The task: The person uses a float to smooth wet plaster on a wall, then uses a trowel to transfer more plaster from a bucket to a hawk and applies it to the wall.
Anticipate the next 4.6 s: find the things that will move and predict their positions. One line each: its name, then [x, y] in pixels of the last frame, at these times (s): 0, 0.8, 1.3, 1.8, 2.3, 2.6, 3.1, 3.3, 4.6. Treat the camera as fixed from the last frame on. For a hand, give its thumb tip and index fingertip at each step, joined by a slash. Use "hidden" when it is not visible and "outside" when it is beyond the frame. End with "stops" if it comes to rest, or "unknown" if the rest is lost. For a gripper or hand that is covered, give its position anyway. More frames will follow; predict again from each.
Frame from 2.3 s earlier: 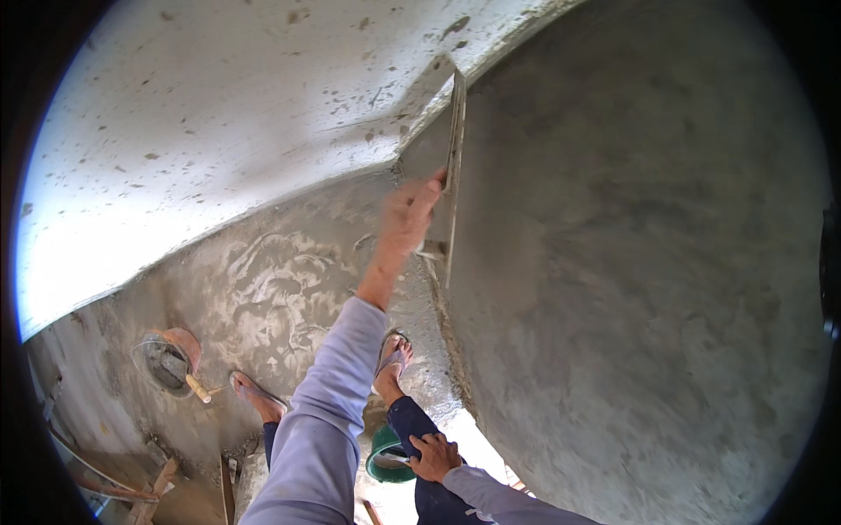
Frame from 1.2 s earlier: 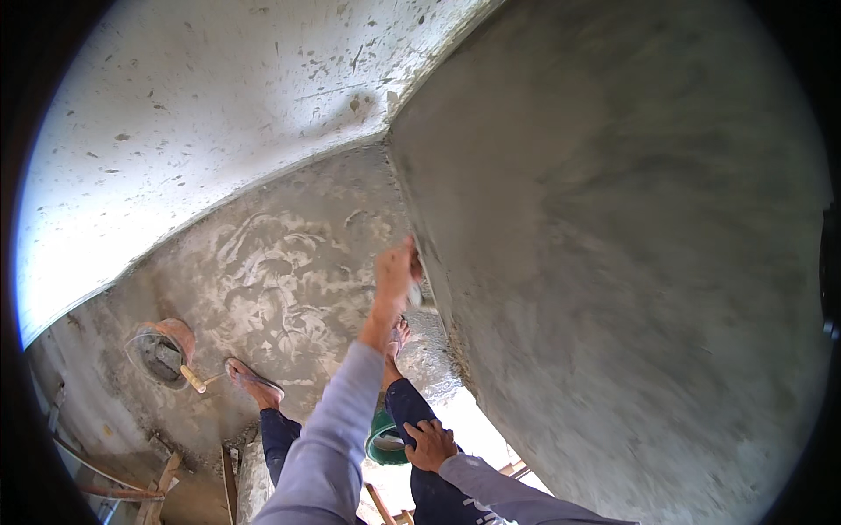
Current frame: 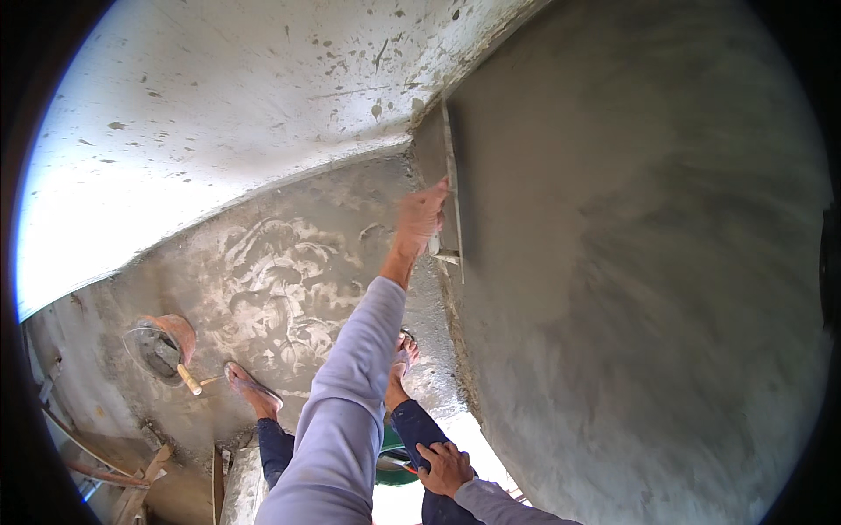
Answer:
rectangular plastering float: [452, 184] [526, 167] [431, 237] [464, 208] [525, 274] [427, 212] [519, 180] [617, 292] [435, 207]
left hand: [440, 182]/[445, 204] [511, 167]/[493, 214] [425, 235]/[437, 239] [450, 201]/[462, 212] [486, 285]/[498, 278] [414, 205]/[423, 206] [504, 199]/[500, 224] [567, 305]/[563, 272] [424, 199]/[431, 221]
right hand: [422, 471]/[420, 447] [405, 475]/[404, 451] [407, 486]/[412, 462] [405, 483]/[407, 462] [407, 476]/[410, 454] [420, 477]/[422, 455] [416, 478]/[416, 454] [415, 477]/[416, 453] [429, 473]/[428, 449]

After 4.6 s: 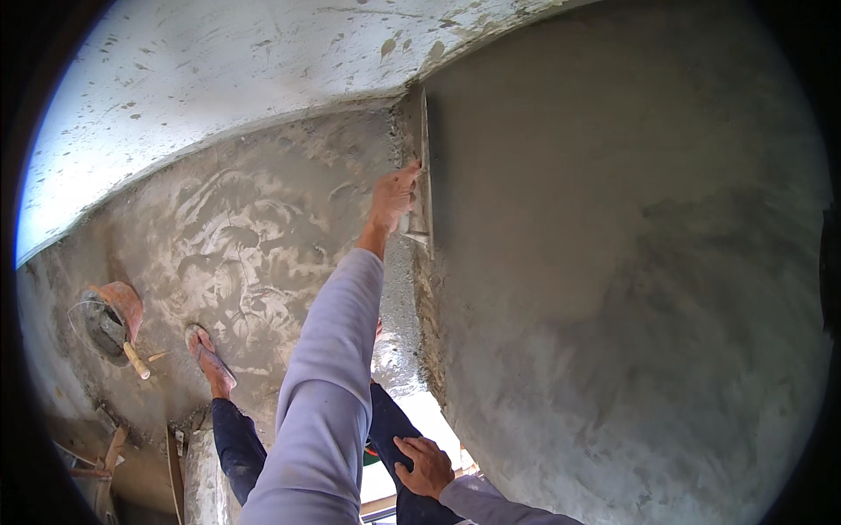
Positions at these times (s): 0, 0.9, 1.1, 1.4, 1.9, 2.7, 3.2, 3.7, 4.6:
rectangular plastering float: [424, 171] [417, 224] [421, 198] [478, 251] [479, 327] [682, 218] [183, 402] [160, 427] [124, 384]
wooden-handled trowel: [121, 339] [121, 339] [121, 339] [121, 339] [121, 339] [121, 339] [121, 339] [121, 339] [104, 370]
left hand: [413, 161]/[417, 186] [410, 224]/[420, 238] [410, 189]/[413, 207] [467, 244]/[454, 274] [483, 310]/[485, 313] [674, 236]/[643, 237] [171, 416]/[186, 401] [163, 439]/[166, 425] [116, 379]/[113, 367]
right hand: [399, 465]/[397, 438] [388, 473]/[386, 448] [389, 476]/[387, 451] [381, 475]/[380, 449] [372, 468]/[373, 441] [390, 459]/[384, 431] [374, 478]/[364, 457] [135, 357]/[139, 328] [141, 382]/[116, 366]

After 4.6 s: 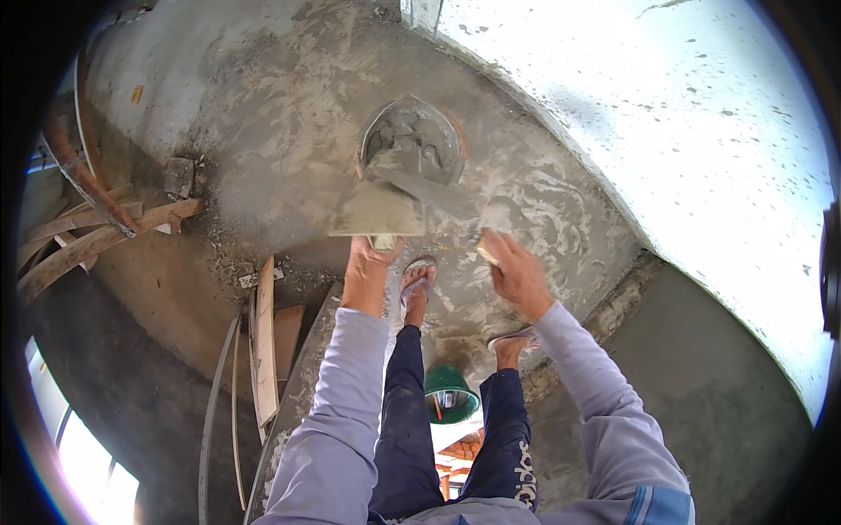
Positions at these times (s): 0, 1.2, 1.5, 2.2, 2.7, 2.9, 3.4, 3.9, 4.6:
rectangular plastering float: [377, 214] [333, 253] [332, 243] [384, 200] [375, 206] [351, 228] [376, 228] [561, 307] [583, 320]
wooden-handled trowel: [440, 203] [438, 176] [436, 174] [456, 230] [446, 204] [429, 207] [399, 172] stops
left hand: [367, 198]/[383, 188] [318, 271]/[332, 260] [321, 255]/[333, 247] [373, 208]/[382, 208] [378, 201]/[383, 206] [380, 203]/[381, 213] [396, 211]/[411, 215] [546, 307]/[548, 313] [582, 317]/[581, 319]
right hand: [497, 265]/[490, 229] [442, 186]/[438, 200] [440, 188]/[435, 200] [463, 261]/[462, 230] [470, 253]/[471, 231] [447, 247]/[450, 217] [429, 249]/[443, 231] [487, 442]/[495, 426] [510, 447]/[516, 433]

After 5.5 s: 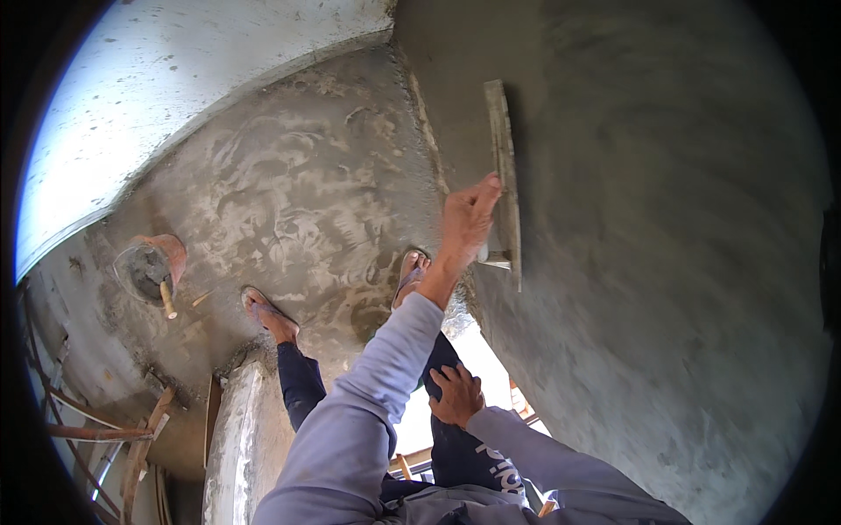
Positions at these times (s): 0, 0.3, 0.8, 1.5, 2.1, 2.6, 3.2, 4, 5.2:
rectangular plastering float: [505, 184] [659, 242] [432, 202] [553, 248] [421, 170] [463, 140] [688, 289] [101, 262] [379, 247]
left hand: [496, 181]/[497, 206] [613, 272]/[603, 251] [423, 201]/[432, 203] [537, 256]/[537, 271] [409, 165]/[421, 172] [455, 130]/[453, 157] [647, 316]/[619, 331] [104, 298]/[118, 287] [394, 190]/[388, 221]
right hand: [433, 399]/[435, 373] [429, 398]/[429, 369] [440, 405]/[440, 377] [431, 398]/[439, 375] [440, 404]/[443, 372] [433, 400]/[435, 367] [435, 392]/[437, 360] [405, 436]/[413, 413] [256, 368]/[266, 354]

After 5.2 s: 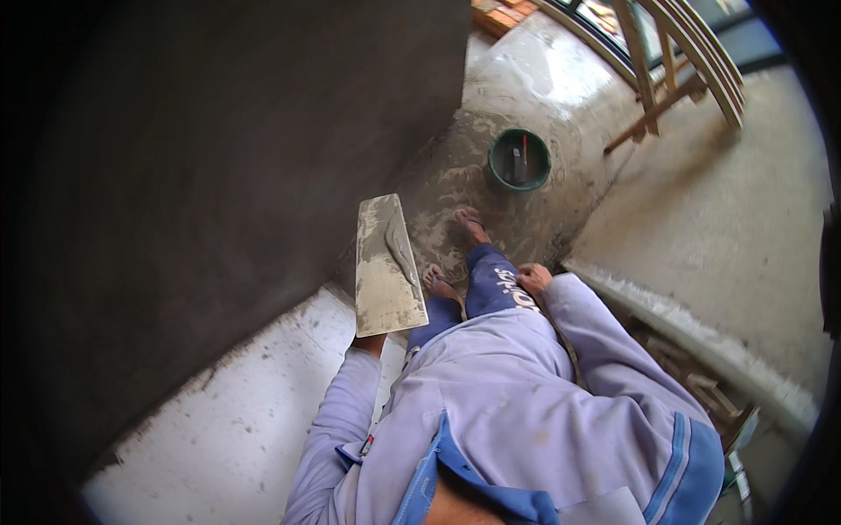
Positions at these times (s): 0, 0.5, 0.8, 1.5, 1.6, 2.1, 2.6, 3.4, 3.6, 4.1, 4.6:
rectangular plastering float: [388, 266] [433, 261] [443, 258] [487, 279] [487, 270] [480, 255] [455, 348] [457, 360] [461, 360] [460, 352] [457, 347]
wooden-handled trowel: [515, 355] [515, 355] [515, 355] [515, 355] [515, 355] [456, 354] [423, 366] [409, 375] [423, 386] [416, 391] [417, 392]
left hand: [365, 277]/[378, 269] [423, 253]/[442, 253] [423, 281]/[448, 275] [489, 238]/[490, 259] [495, 237]/[490, 253] [489, 232]/[483, 244] [462, 345]/[456, 354] [474, 362]/[466, 362] [477, 357]/[469, 360] [479, 348]/[470, 353] [480, 343]/[473, 345]
right hand: [515, 280]/[512, 273] [495, 360]/[497, 357] [455, 359]/[460, 356] [446, 363]/[447, 357] [456, 350]/[455, 344] [460, 354]/[457, 346] [391, 363]/[400, 378] [390, 376]/[393, 381] [399, 380]/[399, 383] stops

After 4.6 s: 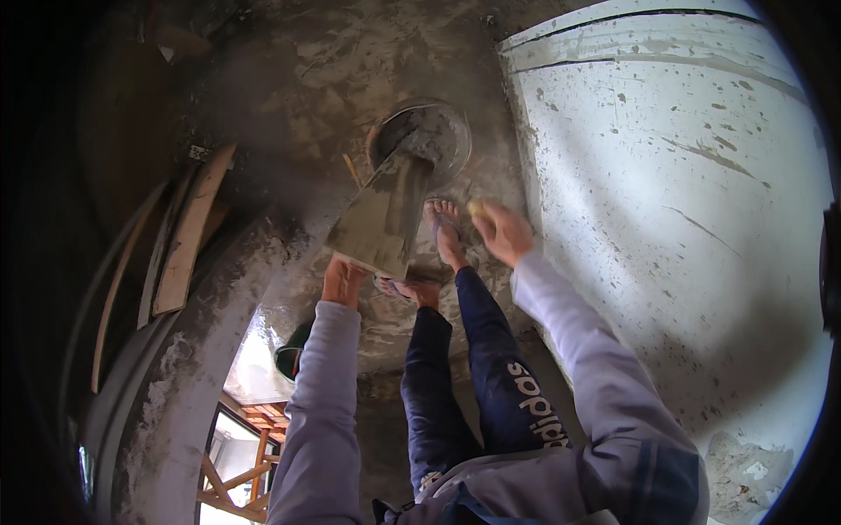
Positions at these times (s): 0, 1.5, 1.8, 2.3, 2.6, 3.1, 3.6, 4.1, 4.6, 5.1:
rectangular plastering float: [384, 213] [334, 190] [357, 203] [360, 331] [333, 420] [330, 424] [347, 392] [342, 395] stops
wooden-handled trowel: [460, 190] [454, 204] [445, 180] [472, 154] [437, 193] hidden hidden hidden hidden hidden
red-handled paintbrush: [292, 362] [292, 362] [292, 362] [292, 362] [292, 362] [292, 362] [292, 362] [286, 358] [310, 408] [323, 419]
left hand: [350, 215]/[363, 206] [342, 191]/[355, 189] [340, 212]/[357, 207] [353, 357]/[353, 343] [350, 430]/[338, 424] [336, 431]/[334, 424] [357, 401]/[355, 392] [357, 407]/[349, 396] [348, 404]/[341, 392] [352, 399]/[345, 389]
right hand: [477, 226]/[482, 205] [522, 258]/[520, 222] [498, 215]/[495, 189] [481, 186]/[474, 174] [456, 249]/[453, 232] [408, 375]/[400, 364] [309, 355]/[307, 355] [295, 367]/[291, 360] [313, 409]/[309, 412] [322, 418]/[319, 423]

